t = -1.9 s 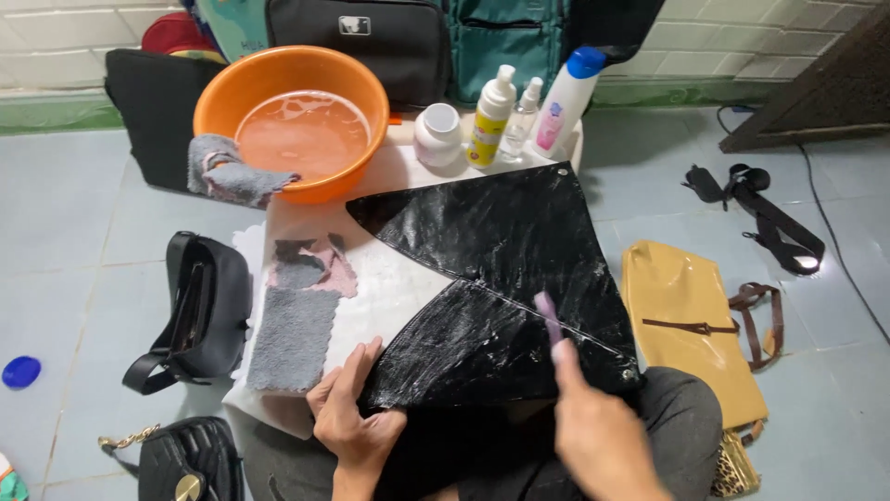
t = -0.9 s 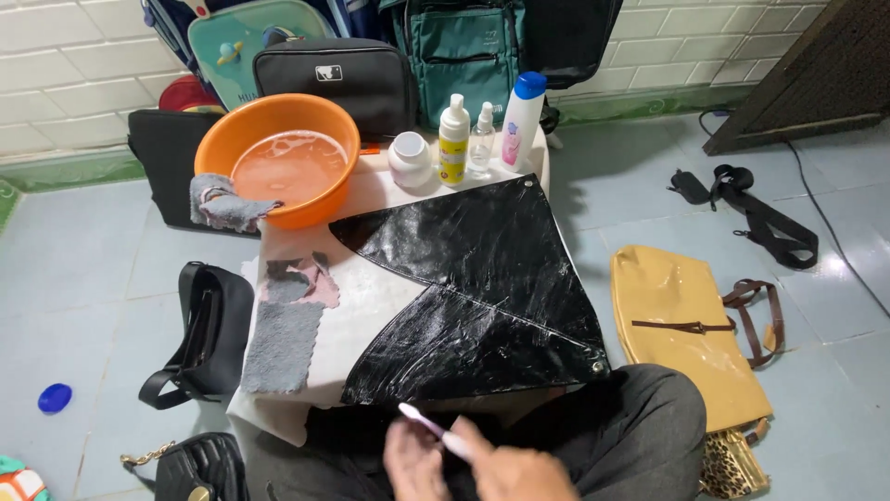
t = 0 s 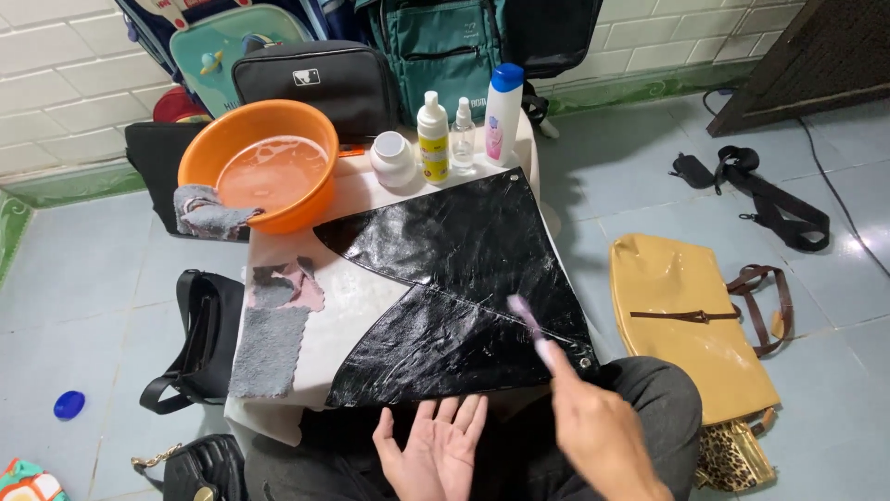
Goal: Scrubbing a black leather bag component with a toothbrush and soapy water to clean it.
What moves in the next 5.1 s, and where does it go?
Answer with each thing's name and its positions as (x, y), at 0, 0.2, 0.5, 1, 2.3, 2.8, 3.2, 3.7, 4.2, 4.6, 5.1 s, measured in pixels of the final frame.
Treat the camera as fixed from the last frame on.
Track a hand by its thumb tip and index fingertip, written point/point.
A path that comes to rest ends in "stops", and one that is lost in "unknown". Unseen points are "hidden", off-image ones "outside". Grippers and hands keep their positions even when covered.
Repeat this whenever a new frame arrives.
pink and white toothbrush: (537, 333) (452, 420) (466, 405) (540, 345) (510, 405) (553, 391) (543, 412) (563, 398) (519, 393) (458, 391) (446, 380)
left hand: (389, 412)/(443, 379) (407, 397)/(453, 405) (418, 398)/(479, 373) (430, 395)/(495, 382) (470, 381)/(534, 373) (492, 366)/(549, 337) (492, 370)/(554, 378) (493, 372)/(568, 380) (433, 402)/(480, 395) (382, 420)/(426, 403) (351, 436)/(390, 386)
right hand: (563, 391)/(551, 340) (512, 477)/(473, 428) (518, 468)/(487, 417) (570, 402)/(560, 357) (563, 440)/(549, 405) (574, 452)/(568, 415) (550, 445)/(562, 417) (564, 430)/(553, 395) (535, 439)/(539, 410) (495, 432)/(493, 388) (477, 411)/(482, 377)

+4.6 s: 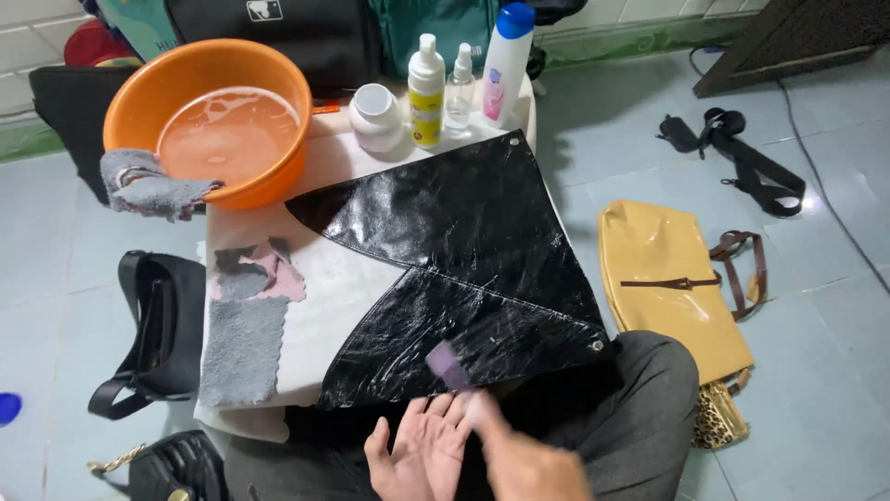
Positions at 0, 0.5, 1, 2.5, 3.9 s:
pink and white toothbrush: (460, 385) (449, 375) (454, 322) (362, 417) (540, 403)
left hand: (382, 426)/(432, 406) (348, 447)/(389, 388) (357, 451)/(358, 384) (325, 446)/(352, 392) (448, 386)/(492, 401)
right hand: (504, 428)/(498, 380) (486, 409)/(486, 370) (481, 383)/(471, 327) (422, 453)/(393, 396) (542, 465)/(547, 418)

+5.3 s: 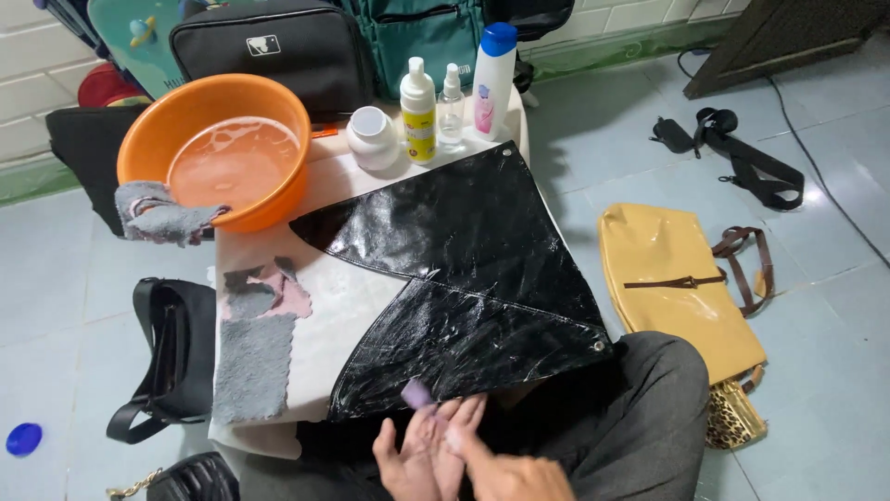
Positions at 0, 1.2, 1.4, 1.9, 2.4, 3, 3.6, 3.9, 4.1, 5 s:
pink and white toothbrush: (435, 416) (555, 277) (524, 266) (489, 272) (455, 270) (502, 241) (534, 212) (514, 198) (449, 256) (513, 175)
left hand: (386, 427)/(439, 407) (385, 434)/(421, 401) (385, 425)/(423, 396) unknown
right hand: (482, 447)/(480, 401) (568, 320)/(562, 287) (540, 301)/(533, 290) (516, 305)/(506, 281) (485, 300)/(462, 287) (522, 259)/(512, 256) (553, 255)/(545, 220) (530, 235)/(522, 206) (476, 287)/(466, 283) (523, 209)/(519, 185)

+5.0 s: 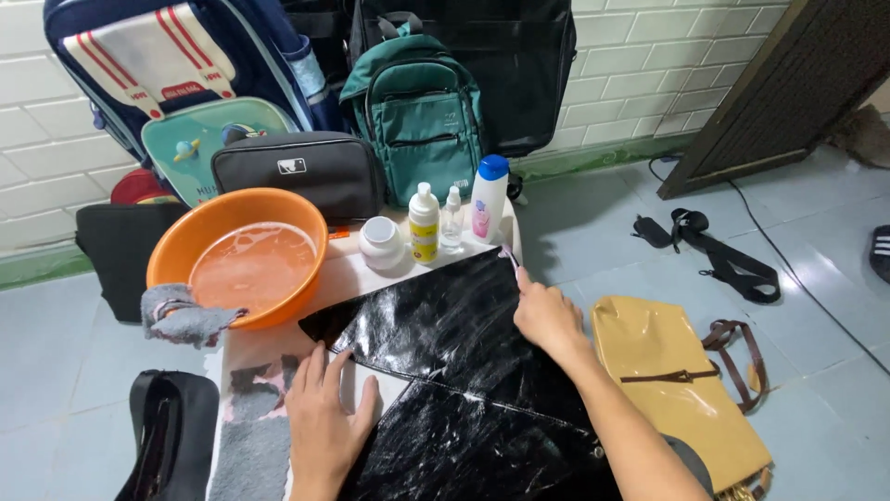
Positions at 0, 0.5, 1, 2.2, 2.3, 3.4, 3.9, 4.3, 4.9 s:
pink and white toothbrush: (517, 270) (419, 311) (346, 334) (462, 308) (400, 379) (500, 316) (507, 314) (516, 314) (518, 320)
left hand: (372, 385)/(345, 352) (371, 385)/(332, 345) (371, 392)/(316, 340) (356, 381)/(343, 347) (357, 384)/(343, 348) (359, 389)/(358, 358) (352, 391)/(350, 364) (364, 389)/(362, 359) (361, 380)/(364, 355)
right hand: (527, 302)/(523, 279) (436, 342)/(438, 332) (370, 398)/(359, 333) (482, 342)/(475, 313) (445, 393)/(432, 379) (526, 355)/(514, 329) (532, 352)/(516, 326) (537, 380)/(515, 339) (546, 358)/(524, 330)

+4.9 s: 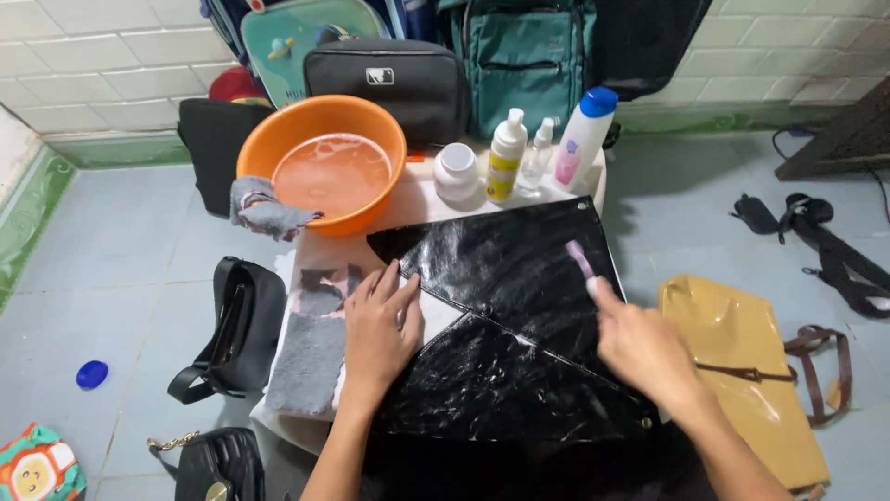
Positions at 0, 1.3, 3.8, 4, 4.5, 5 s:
pink and white toothbrush: (588, 274) (540, 280) stops

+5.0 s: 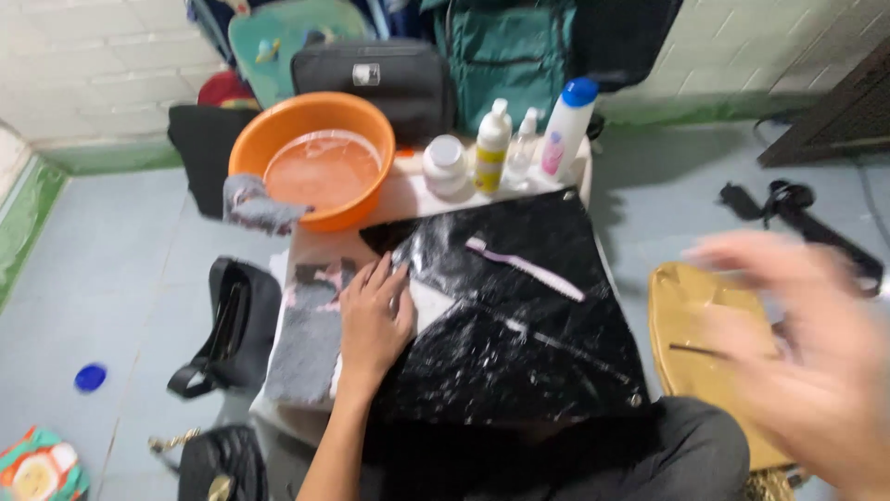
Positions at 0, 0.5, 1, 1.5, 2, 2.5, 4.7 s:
pink and white toothbrush: (526, 267) (517, 262) (585, 312) (558, 327) (533, 334) (479, 331) (541, 443)
right hand: (717, 321)/(712, 250) (524, 282)/(531, 256) (606, 352)/(594, 322) (580, 378)/(579, 340) (553, 385)/(546, 351) (497, 384)/(495, 343) (572, 442)/(580, 494)

